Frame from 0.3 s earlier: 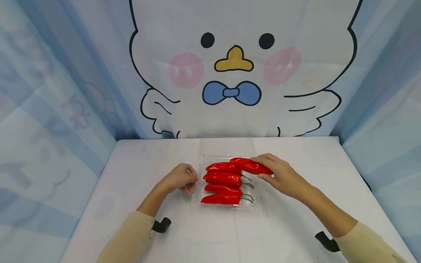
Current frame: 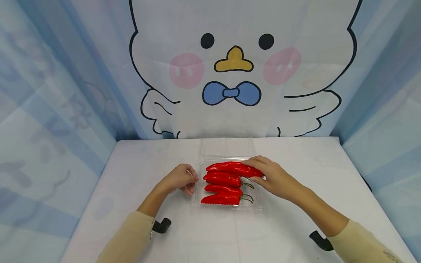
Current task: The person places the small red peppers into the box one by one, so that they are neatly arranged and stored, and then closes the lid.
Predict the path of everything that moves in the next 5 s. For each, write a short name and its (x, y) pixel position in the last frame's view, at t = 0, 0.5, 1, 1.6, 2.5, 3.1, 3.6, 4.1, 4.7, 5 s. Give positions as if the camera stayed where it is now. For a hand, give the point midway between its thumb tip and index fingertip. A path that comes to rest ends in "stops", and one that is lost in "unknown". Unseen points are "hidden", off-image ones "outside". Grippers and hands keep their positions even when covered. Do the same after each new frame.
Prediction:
small red pepper: (243, 170) (230, 178) (223, 183) stops
right hand: (246, 172) (236, 179) (230, 184) (229, 187) (227, 188) (227, 186) (227, 187) (231, 184) (242, 170) (247, 162)

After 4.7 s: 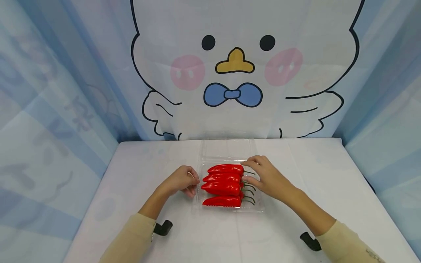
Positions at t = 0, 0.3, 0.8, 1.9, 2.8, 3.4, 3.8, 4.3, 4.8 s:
clear plastic box with hinged lid: (229, 183) (229, 183) (229, 183) (229, 183) (229, 182) (229, 180) (230, 177) (231, 173) (230, 169)
left hand: (200, 180) (201, 180) (200, 181) (201, 180) (200, 181) (201, 180) (203, 177) (204, 174) (203, 170)
right hand: (243, 172) (248, 163) (252, 150) (256, 138) (253, 139) (255, 132) (257, 129) (260, 128) (263, 137)

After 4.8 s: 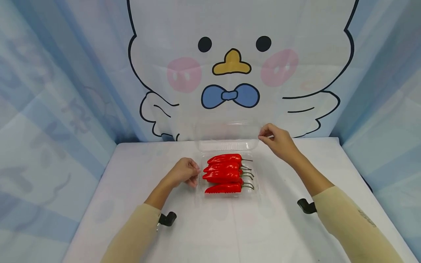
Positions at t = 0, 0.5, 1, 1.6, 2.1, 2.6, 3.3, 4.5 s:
left hand: (201, 171) (201, 169) (199, 167) (196, 164) (196, 175) (199, 183) (200, 184) (198, 187)
right hand: (260, 137) (263, 151) (262, 164) (262, 166) (262, 169) (261, 171) (262, 180) (261, 189)

